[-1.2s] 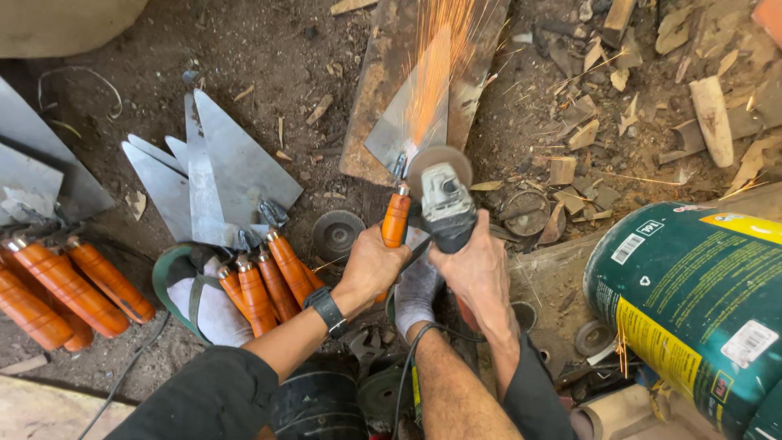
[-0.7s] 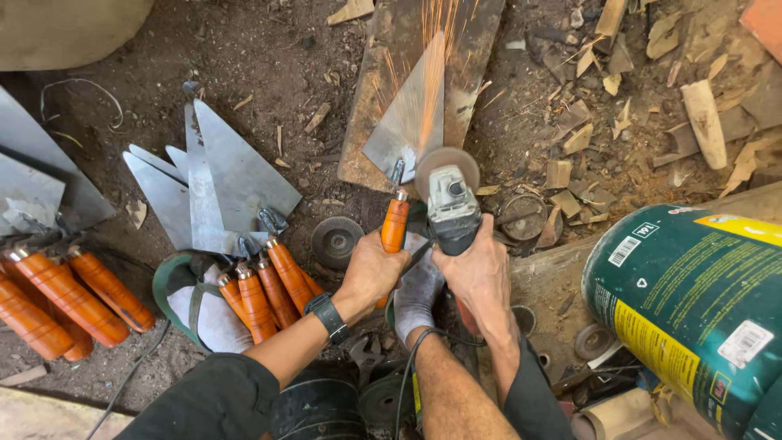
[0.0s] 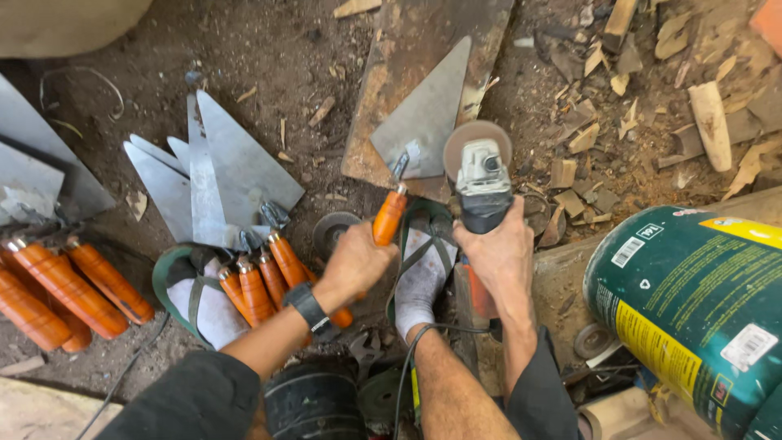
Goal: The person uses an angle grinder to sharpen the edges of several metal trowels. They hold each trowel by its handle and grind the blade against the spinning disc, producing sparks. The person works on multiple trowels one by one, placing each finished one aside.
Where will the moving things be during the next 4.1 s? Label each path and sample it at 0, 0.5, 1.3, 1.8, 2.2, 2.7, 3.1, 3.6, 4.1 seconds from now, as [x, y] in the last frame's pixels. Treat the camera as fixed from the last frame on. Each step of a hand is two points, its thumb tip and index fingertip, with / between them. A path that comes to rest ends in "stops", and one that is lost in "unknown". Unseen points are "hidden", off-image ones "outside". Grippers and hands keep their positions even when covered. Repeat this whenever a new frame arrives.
angle grinder: [484, 205] [465, 214] [446, 217] [446, 210] [443, 200] [439, 190] [446, 193] [446, 189] [454, 193]
left hand: [391, 246]/[381, 238] [344, 108]/[338, 103] [358, 93]/[349, 88] [362, 90]/[354, 82] [361, 90]/[352, 83] [370, 88]/[359, 78] stops
right hand: [457, 224]/[498, 205] [445, 238]/[483, 215] [432, 245]/[467, 215] [431, 235]/[470, 205] [428, 227]/[467, 194] [426, 219]/[463, 186] [433, 222]/[467, 193] [430, 216]/[469, 188] [435, 220]/[473, 195]

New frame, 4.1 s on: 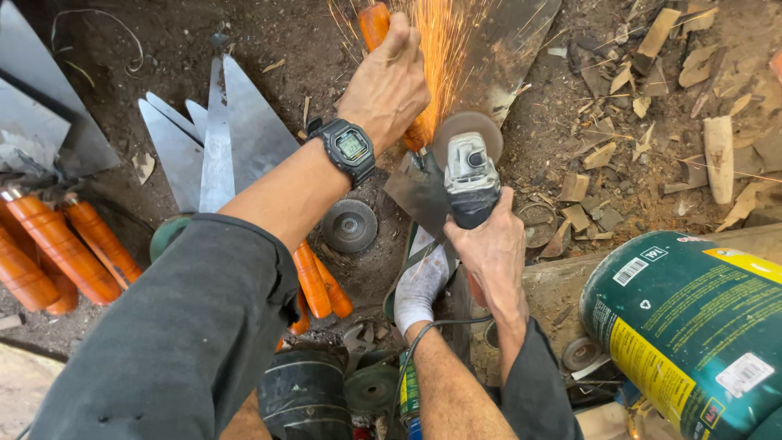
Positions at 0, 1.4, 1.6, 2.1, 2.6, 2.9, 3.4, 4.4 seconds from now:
angle grinder: [472, 196] [474, 212] [472, 214] [473, 216] [545, 210] [519, 218] [508, 220] [507, 233]
orange-handled metal trowel: [422, 163] [424, 163] [425, 163] [427, 163] [339, 173] [76, 174] outside hidden
orange-handled metal trowel: [259, 144] [259, 144] [259, 144] [259, 144] [259, 144] [259, 144] [259, 144] [379, 144]
left hand: [400, 84]/[392, 68] [396, 91]/[387, 82] [399, 88]/[391, 73] [393, 93]/[385, 85] [258, 197]/[269, 171] [106, 253]/[53, 249] [36, 239]/outside [370, 235]/[353, 211]
right hand: [450, 221]/[490, 200] [451, 230]/[492, 213] [451, 235]/[491, 215] [452, 237]/[493, 216] [516, 216]/[540, 202] [494, 223]/[508, 214] [482, 228]/[497, 212] [476, 242]/[499, 222]

